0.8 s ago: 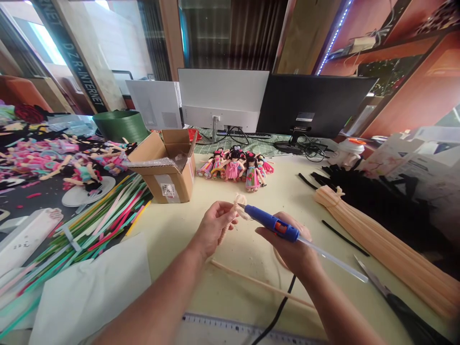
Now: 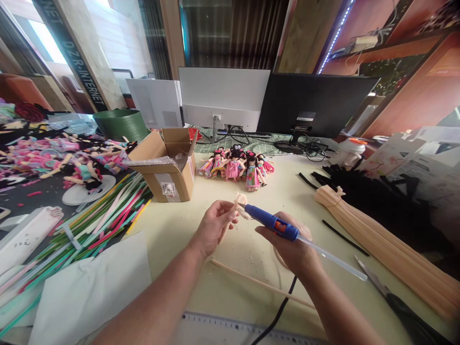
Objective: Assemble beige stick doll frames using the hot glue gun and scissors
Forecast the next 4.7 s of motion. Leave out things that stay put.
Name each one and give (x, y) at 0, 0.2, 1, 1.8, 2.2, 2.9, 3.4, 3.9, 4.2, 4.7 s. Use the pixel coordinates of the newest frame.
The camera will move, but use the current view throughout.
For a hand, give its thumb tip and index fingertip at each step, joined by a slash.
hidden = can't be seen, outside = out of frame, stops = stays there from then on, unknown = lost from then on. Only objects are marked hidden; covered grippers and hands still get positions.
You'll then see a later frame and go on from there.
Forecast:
blue hot glue gun: (275, 223) (274, 224) (302, 211) (305, 216) stops
beige stick doll frame: (236, 206) (237, 206) (227, 207) (228, 207) (234, 211) (243, 215) stops
long beige pipe cleaner: (262, 284) (262, 284) (262, 284) (238, 279) (259, 214) (273, 221) (374, 296) stops
left hand: (238, 211)/(234, 208) (238, 210)/(234, 207) (230, 207)/(227, 207) (229, 207)/(228, 206) (235, 212)/(232, 210) (238, 210)/(238, 214) (238, 210)/(239, 215) stops
right hand: (257, 226)/(273, 233) (257, 227)/(273, 234) (292, 213)/(292, 218) (257, 263)/(257, 272) (267, 215)/(265, 222) (262, 223)/(271, 237) (260, 223)/(268, 237) (260, 224)/(270, 238) (260, 224)/(269, 239) (259, 225)/(265, 237)

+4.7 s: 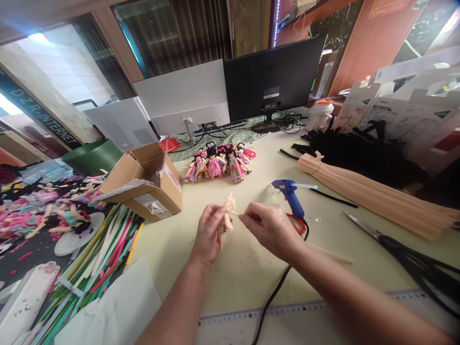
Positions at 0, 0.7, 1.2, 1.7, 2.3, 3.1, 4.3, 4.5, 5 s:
beige stick doll frame: (229, 213) (226, 218) (227, 221) (228, 222) (228, 222) (228, 223) (232, 211) stops
left hand: (224, 208)/(223, 212) (225, 208)/(225, 214) (227, 210)/(227, 214) (227, 212)/(229, 215) (228, 212)/(228, 218) (230, 215)/(228, 219) (238, 214)/(232, 209) stops
right hand: (244, 215)/(253, 225) (243, 216)/(252, 226) (243, 216)/(253, 225) (242, 216)/(255, 224) (242, 214)/(256, 225) (242, 217)/(250, 224) (241, 213)/(248, 222) (241, 213)/(250, 224) (242, 215)/(240, 207)

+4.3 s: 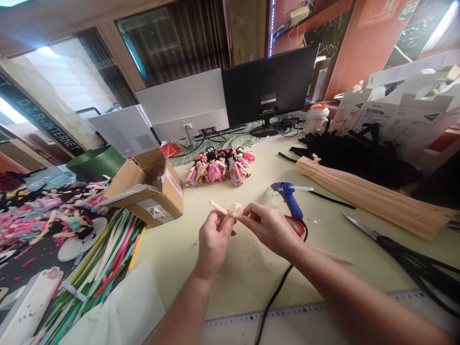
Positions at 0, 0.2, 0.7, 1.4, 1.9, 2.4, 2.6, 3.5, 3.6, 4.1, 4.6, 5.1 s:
right hand: (240, 215)/(248, 224) (240, 216)/(250, 226) (242, 218)/(239, 210) (242, 217)/(236, 206) stops

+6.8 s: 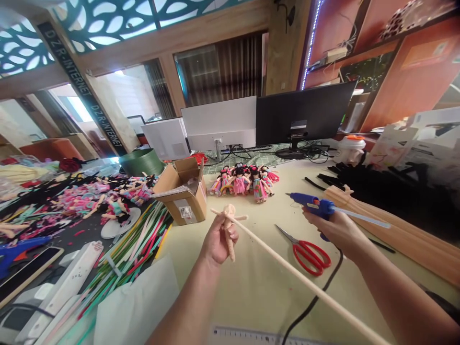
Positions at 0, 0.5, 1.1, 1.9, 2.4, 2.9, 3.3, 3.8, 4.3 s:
blue hot glue gun: (316, 205) (301, 230) (295, 237) stops
beige stick doll frame: (229, 225) (245, 235) (247, 237) stops
long beige pipe cleaner: (291, 268) (269, 278) (264, 279) (262, 279) (261, 279) (260, 278) (257, 272) (259, 276) (256, 276)
left hand: (227, 213)/(228, 217) (244, 221)/(247, 221) (248, 223)/(250, 225) stops
right hand: (303, 215)/(301, 214) (289, 242)/(287, 241) (282, 247)/(294, 252) (281, 247)/(296, 253) stops

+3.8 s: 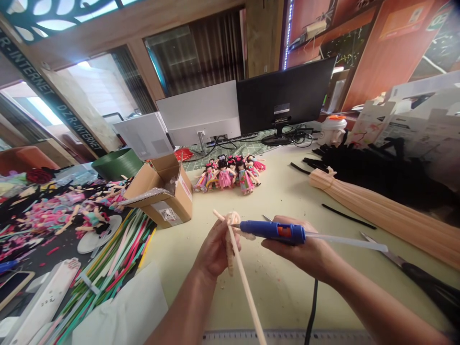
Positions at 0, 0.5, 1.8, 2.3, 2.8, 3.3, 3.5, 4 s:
long beige pipe cleaner: (243, 274) (240, 275) (236, 275) (212, 276) (209, 273) (206, 274) stops

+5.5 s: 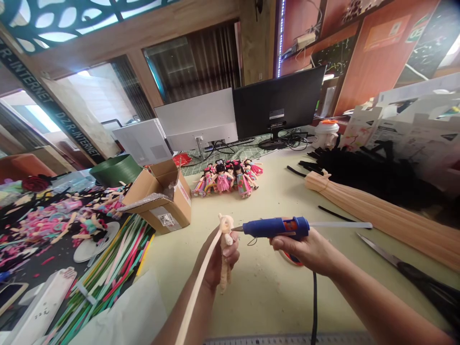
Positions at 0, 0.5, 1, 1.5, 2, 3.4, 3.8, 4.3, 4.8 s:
blue hot glue gun: (278, 227) (279, 228) (279, 227) (291, 204) (303, 213) stops
beige stick doll frame: (227, 240) (227, 240) (228, 240) (226, 238) (212, 230) (225, 236) (231, 238) (237, 240) (237, 237)
long beige pipe cleaner: (198, 283) (197, 283) (196, 283) (202, 283) (260, 279) (242, 234) (244, 234) (250, 233) (250, 229)
left hand: (231, 231)/(226, 233) (232, 230)/(227, 233) (232, 230)/(228, 232) (225, 225)/(225, 231) (210, 217)/(215, 219) (224, 224)/(224, 229) (229, 226)/(231, 232) (234, 231)/(240, 232) (236, 228)/(233, 228)
right hand: (268, 239)/(263, 237) (267, 240)/(258, 232) (268, 239)/(269, 239) (283, 210)/(288, 222) (304, 226)/(324, 240) (245, 228)/(260, 237) (246, 229)/(260, 236) (251, 228)/(259, 235) (251, 227)/(264, 238)

